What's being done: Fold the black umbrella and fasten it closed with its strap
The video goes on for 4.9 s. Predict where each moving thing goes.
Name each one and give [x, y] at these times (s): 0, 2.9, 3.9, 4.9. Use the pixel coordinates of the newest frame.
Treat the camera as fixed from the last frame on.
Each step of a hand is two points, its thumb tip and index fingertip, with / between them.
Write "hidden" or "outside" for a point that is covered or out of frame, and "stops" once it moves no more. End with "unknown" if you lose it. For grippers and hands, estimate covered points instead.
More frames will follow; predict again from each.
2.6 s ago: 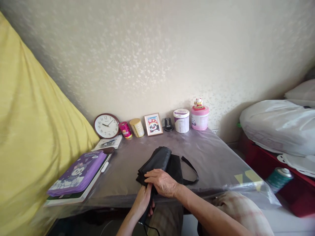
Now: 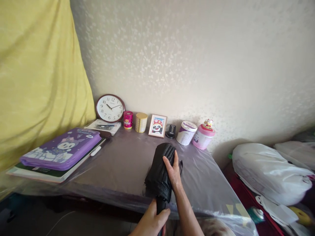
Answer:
black folding umbrella: [161, 176] [167, 185] [167, 187] [167, 176]
left hand: [169, 208]/[168, 206] [163, 224]/[157, 209] [154, 200]/[148, 190] [170, 185]/[169, 172]
right hand: [166, 158]/[176, 151] [170, 171]/[176, 165] [172, 170]/[175, 169] [170, 164]/[173, 160]

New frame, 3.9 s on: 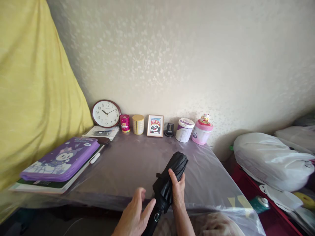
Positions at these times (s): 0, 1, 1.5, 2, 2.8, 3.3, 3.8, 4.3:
black folding umbrella: [167, 186] [165, 176] [165, 181] [162, 184] [159, 188] [159, 189] [156, 188] [153, 190]
left hand: [154, 201]/[149, 191] [168, 185]/[167, 171] [170, 188]/[169, 177] [164, 191]/[164, 190] [161, 192]/[162, 187] [163, 198]/[164, 184] [160, 191]/[159, 183] [156, 191]/[157, 187]
right hand: [170, 169]/[174, 168] [167, 164]/[171, 159] [172, 160]/[173, 157] [171, 160]/[170, 155] [169, 182]/[167, 188] [167, 190]/[167, 198] [169, 188]/[172, 195] [169, 191]/[167, 188]

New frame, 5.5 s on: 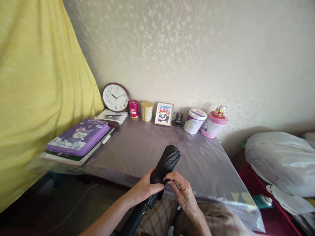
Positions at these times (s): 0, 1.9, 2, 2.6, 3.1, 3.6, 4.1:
black folding umbrella: [157, 181] [161, 187] [161, 185] [158, 175] [156, 173] stops
left hand: [165, 185]/[165, 174] [165, 194]/[168, 184] [163, 188]/[166, 183] [155, 185]/[151, 167] [153, 181]/[149, 168] stops
right hand: [169, 181]/[164, 181] [181, 155]/[177, 154] [179, 154]/[176, 155] [175, 152]/[175, 153] [168, 158]/[165, 155] [156, 165]/[153, 161] [155, 165]/[152, 165]

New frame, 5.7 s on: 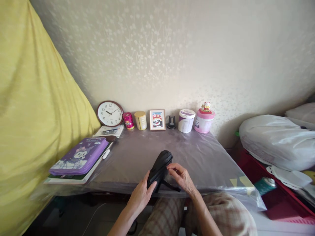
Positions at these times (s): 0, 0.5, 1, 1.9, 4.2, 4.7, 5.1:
black folding umbrella: [156, 176] [157, 177] [154, 175] [154, 172] [154, 158] [174, 169] [159, 162]
right hand: [170, 170]/[168, 170] [169, 174]/[163, 172] [164, 173]/[157, 164] [183, 159]/[180, 158] [187, 157]/[183, 156] unknown

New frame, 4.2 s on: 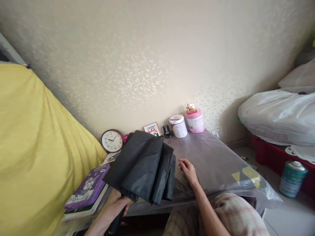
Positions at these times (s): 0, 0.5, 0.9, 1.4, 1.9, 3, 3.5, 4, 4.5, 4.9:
black folding umbrella: [139, 170] [157, 176] [150, 173] [155, 178] [156, 178] [162, 182] [160, 181] [159, 181] [160, 181] [162, 181]
left hand: [133, 196]/[128, 205] [141, 202]/[135, 212] [146, 199]/[144, 199] [151, 202]/[151, 192] [148, 202]/[144, 188] [149, 210]/[147, 191] [151, 209]/[148, 190] [150, 208]/[148, 190] [150, 207]/[150, 191] [151, 210]/[145, 192]

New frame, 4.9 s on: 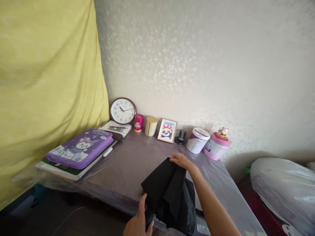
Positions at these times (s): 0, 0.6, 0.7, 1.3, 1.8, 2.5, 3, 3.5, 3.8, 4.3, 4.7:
left hand: [148, 221]/[145, 194] [149, 221]/[152, 193] [149, 221]/[151, 193] [149, 220]/[149, 193] [149, 220]/[149, 195] [148, 218]/[148, 194] [149, 218]/[149, 194] [149, 218]/[148, 194] [149, 219]/[148, 194] [148, 218]/[146, 194] [149, 218]/[153, 191]
right hand: [171, 160]/[171, 161] [162, 172]/[160, 171] [158, 182]/[156, 178] [168, 161]/[168, 161] [174, 160]/[173, 161] [195, 182]/[185, 174] [192, 180]/[181, 176] [187, 177]/[182, 178] [178, 164]/[175, 163] [162, 164]/[159, 164] [160, 165]/[158, 166]

